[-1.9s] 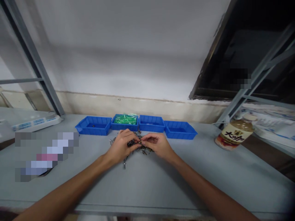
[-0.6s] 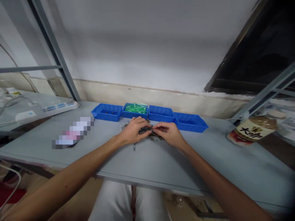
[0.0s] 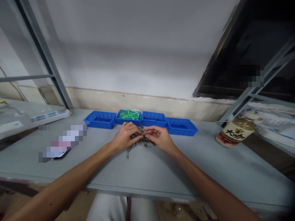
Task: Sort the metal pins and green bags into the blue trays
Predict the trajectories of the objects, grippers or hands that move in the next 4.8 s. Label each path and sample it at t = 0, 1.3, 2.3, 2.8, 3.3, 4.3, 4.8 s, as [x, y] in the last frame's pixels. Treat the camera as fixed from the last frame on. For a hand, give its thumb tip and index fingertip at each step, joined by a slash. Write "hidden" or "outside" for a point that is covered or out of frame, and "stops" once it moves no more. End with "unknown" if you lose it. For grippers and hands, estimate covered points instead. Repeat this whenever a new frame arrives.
left hand: [142, 136]/[141, 135] [132, 128]/[133, 129] [143, 137]/[146, 131] [143, 138]/[145, 134] [135, 129]/[134, 128] [120, 121]/[122, 118] [142, 137]/[146, 135]
right hand: [145, 136]/[144, 131] [150, 138]/[148, 139] [147, 134]/[145, 134] [144, 136]/[147, 132] [151, 138]/[149, 139] [145, 139]/[146, 140] [145, 137]/[146, 136]

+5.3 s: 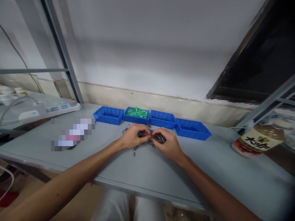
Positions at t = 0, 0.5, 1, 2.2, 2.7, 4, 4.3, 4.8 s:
left hand: [151, 137]/[150, 138] [149, 136]/[149, 135] [144, 132]/[145, 132] [140, 127]/[144, 126] [149, 134]/[152, 134] [117, 105]/[110, 99] [139, 129]/[139, 130] [143, 128]/[134, 136]
right hand: [153, 138]/[152, 138] [155, 136]/[153, 134] [156, 147]/[151, 148] [157, 131]/[155, 131] [152, 134]/[152, 133] [160, 136]/[157, 136] [166, 138]/[162, 137] [173, 145]/[165, 143]

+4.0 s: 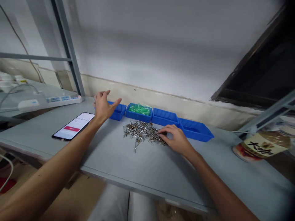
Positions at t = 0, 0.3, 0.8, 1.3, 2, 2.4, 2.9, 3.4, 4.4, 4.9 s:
small metal pin: hidden hidden hidden [163, 134] [152, 135] [152, 134] [153, 133] [155, 133] hidden hidden
left hand: [120, 100]/[113, 93] [141, 126]/[141, 127] [145, 125]/[136, 133] [147, 127]/[141, 134] [150, 139]/[155, 133] [151, 135]/[153, 135] [151, 136]/[152, 136] [151, 136]/[153, 137] [129, 112]/[130, 111] [151, 126]/[154, 124]
right hand: [162, 135]/[159, 135] [168, 137]/[164, 136] [174, 144]/[167, 142] [165, 138]/[162, 136] [153, 140]/[157, 132] [153, 138]/[157, 133] [154, 136]/[155, 133] [155, 138]/[156, 132] [171, 143]/[167, 144] [168, 137]/[166, 137]

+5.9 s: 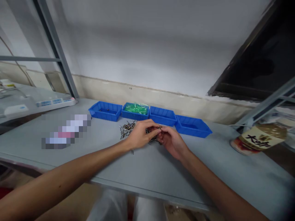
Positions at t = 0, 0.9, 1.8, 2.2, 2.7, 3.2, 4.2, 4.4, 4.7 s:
small metal pin: hidden hidden hidden hidden [155, 127] [154, 130] [114, 96] hidden hidden
left hand: [160, 130]/[162, 130] [114, 104]/[110, 103] [146, 127]/[137, 131] [156, 140]/[158, 132] [154, 132]/[154, 128] [154, 131]/[156, 131] [110, 92]/[111, 91] [102, 90]/[103, 89] [125, 101]/[119, 110]
right hand: [161, 129]/[159, 130] [164, 136]/[160, 132] [167, 136]/[166, 135] [155, 133]/[153, 133] [157, 132]/[159, 125] [155, 136]/[153, 131] [165, 131]/[163, 133] [165, 131]/[163, 133] [165, 129]/[163, 130]

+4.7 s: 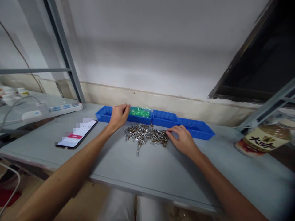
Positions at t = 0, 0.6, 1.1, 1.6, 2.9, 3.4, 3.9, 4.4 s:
left hand: [129, 106]/[124, 115] [143, 121]/[136, 130] [145, 125]/[138, 133] [149, 130]/[147, 131] [147, 122]/[148, 123] [126, 110]/[125, 109] [144, 128]/[142, 127] [145, 130]/[143, 130]
right hand: [168, 132]/[166, 132] [169, 134]/[162, 132] [168, 133]/[164, 134] [158, 124]/[155, 125] [159, 128]/[159, 126] [168, 129]/[166, 126] [170, 133]/[165, 132] [164, 135]/[166, 136]

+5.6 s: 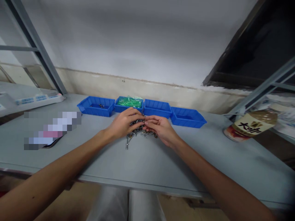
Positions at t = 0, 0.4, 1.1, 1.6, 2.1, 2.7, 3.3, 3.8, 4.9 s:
left hand: [143, 124]/[146, 119] [143, 123]/[146, 119] [141, 119]/[141, 118] [104, 97]/[102, 95] [127, 110]/[127, 111] [144, 122]/[146, 119] [143, 121]/[144, 121] [142, 122]/[144, 122] [127, 112]/[131, 108]
right hand: [144, 122]/[144, 119] [144, 123]/[145, 120] [148, 117]/[147, 117] [158, 119]/[156, 116] [157, 122]/[155, 121] [147, 119]/[147, 118] [145, 122]/[146, 122] [146, 122]/[145, 121] [156, 123]/[152, 122]

